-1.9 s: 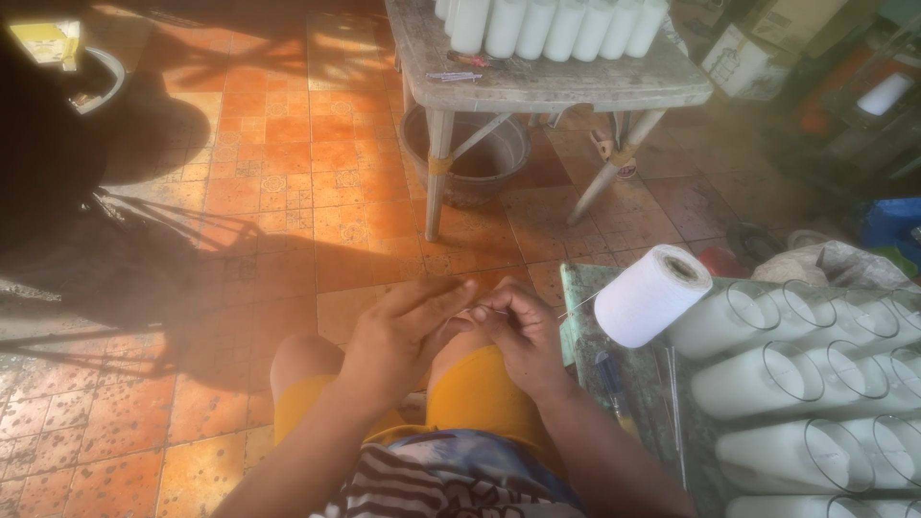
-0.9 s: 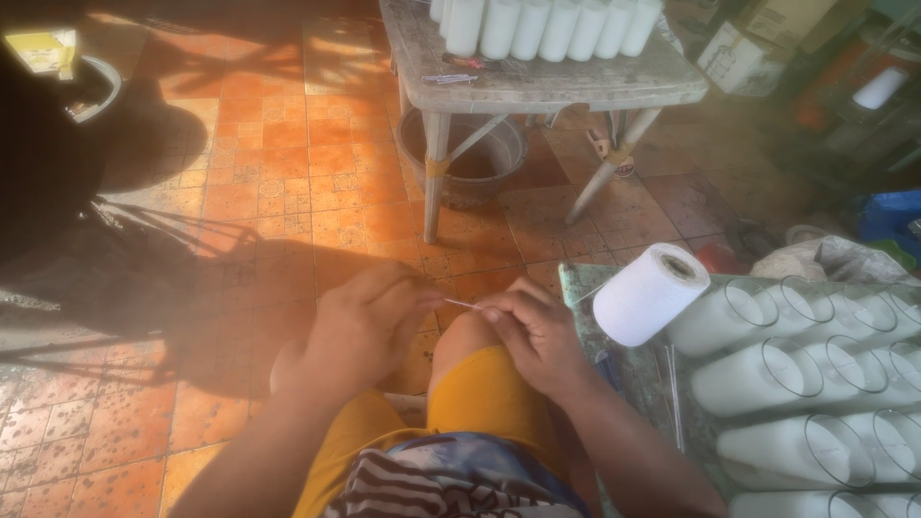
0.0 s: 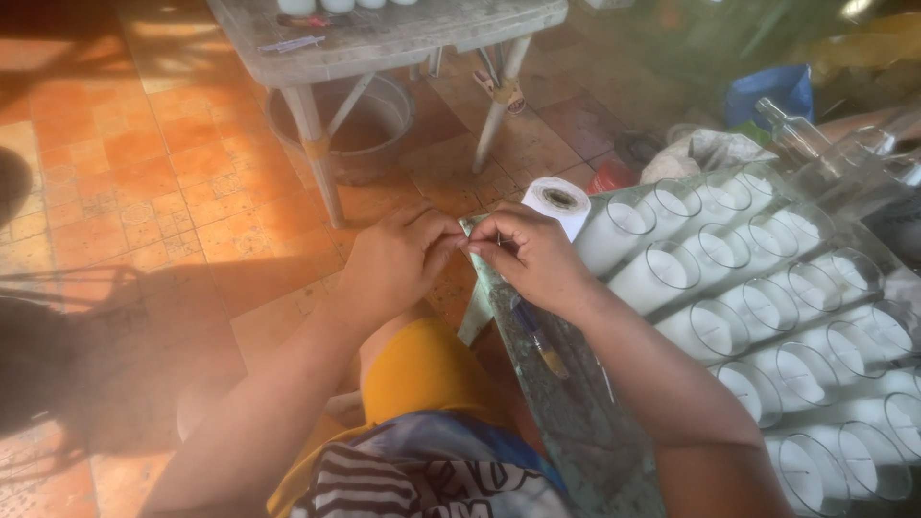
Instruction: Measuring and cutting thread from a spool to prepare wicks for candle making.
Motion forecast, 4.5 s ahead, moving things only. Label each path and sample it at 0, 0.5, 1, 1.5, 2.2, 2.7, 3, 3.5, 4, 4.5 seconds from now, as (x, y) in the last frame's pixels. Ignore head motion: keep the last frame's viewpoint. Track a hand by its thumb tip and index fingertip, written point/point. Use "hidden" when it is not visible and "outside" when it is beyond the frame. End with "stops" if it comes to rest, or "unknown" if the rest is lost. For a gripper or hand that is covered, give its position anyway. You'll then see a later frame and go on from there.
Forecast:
white wick thread: (466, 239) (499, 186) (453, 209) (354, 264) (373, 282) (438, 221) (478, 194) (480, 222) (432, 272) (407, 304)
blue-handled knife: (537, 338) (545, 333) (456, 326) (357, 315) (363, 287) (425, 347) (515, 354) (550, 341) stops
left hand: (457, 239)/(454, 235) (528, 350)/(550, 350) (448, 331)/(464, 310) (360, 309)/(361, 261) (357, 308)/(363, 268) (412, 369)/(435, 328) (535, 359)/(536, 328) (397, 212)/(403, 200) (424, 273)/(431, 270) (326, 273)/(331, 276)
right hand: (474, 243)/(473, 242) (514, 179)/(510, 187) (471, 206)/(467, 212) (374, 264)/(372, 264) (380, 269)/(379, 276) (451, 216)/(449, 216) (492, 187)/(491, 192) (489, 213)/(482, 217) (444, 272)/(446, 275) (566, 280)/(566, 278)

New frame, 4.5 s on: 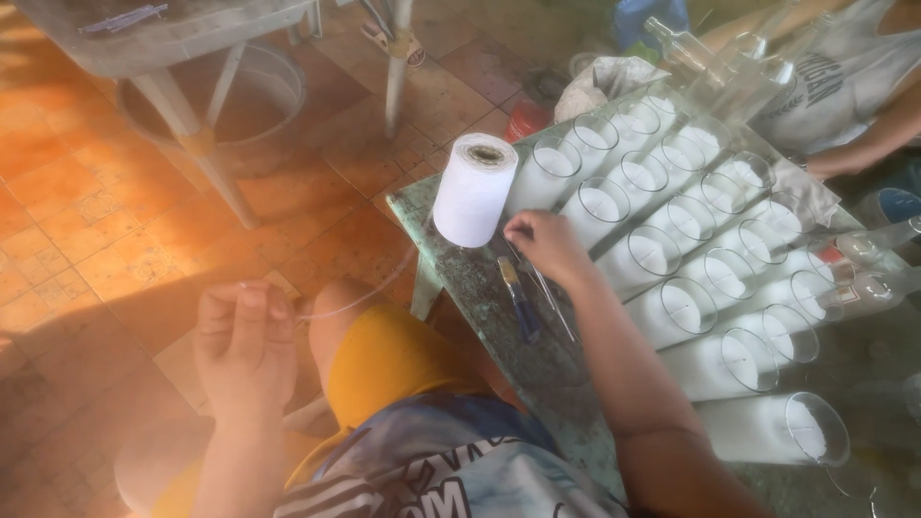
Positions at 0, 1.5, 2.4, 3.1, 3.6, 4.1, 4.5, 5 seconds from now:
white wick thread: (353, 302) (270, 334) (326, 270) (448, 6) (337, 166) (241, 306) (171, 406) (157, 455)
thin wooden stick: (534, 285) (302, 283) (449, 273) (491, 248) (558, 219) (429, 238) (180, 260) (168, 326)
left hand: (250, 292)/(258, 295) (121, 337)/(176, 272) (247, 353)/(243, 315) outside unknown
right hand: (508, 235)/(507, 232) (300, 277)/(264, 285) (428, 208)/(409, 173) (495, 181)/(483, 174) (633, 169)/(620, 157) (444, 171)/(443, 151) (167, 296)/(144, 267) (140, 327)/(124, 331)

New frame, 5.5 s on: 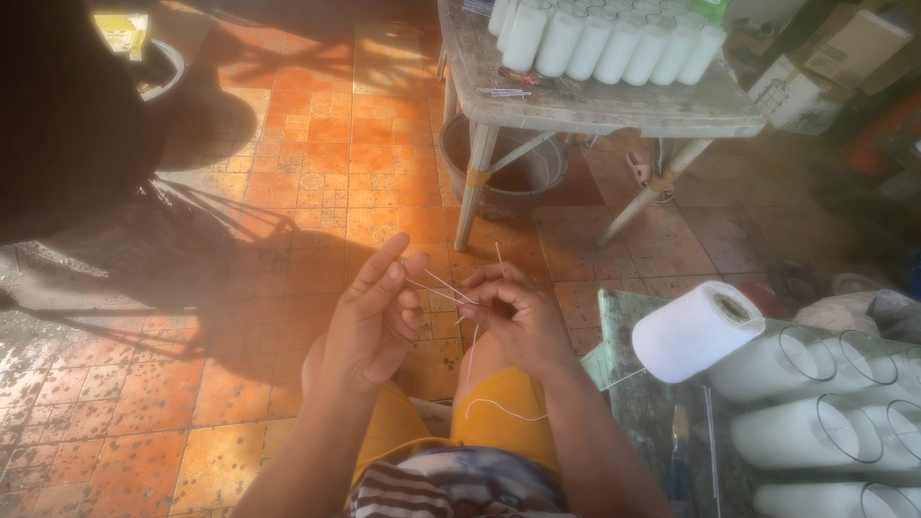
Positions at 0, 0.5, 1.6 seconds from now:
white wick thread: (469, 345) (455, 372) (462, 368)
thin wooden stick: (508, 302) (518, 323) (544, 326)
left hand: (399, 271)/(404, 238) (416, 280)/(430, 254) (407, 299)/(422, 296)
right hand: (462, 310)/(462, 303) (483, 306)/(473, 303) (465, 321)/(464, 317)

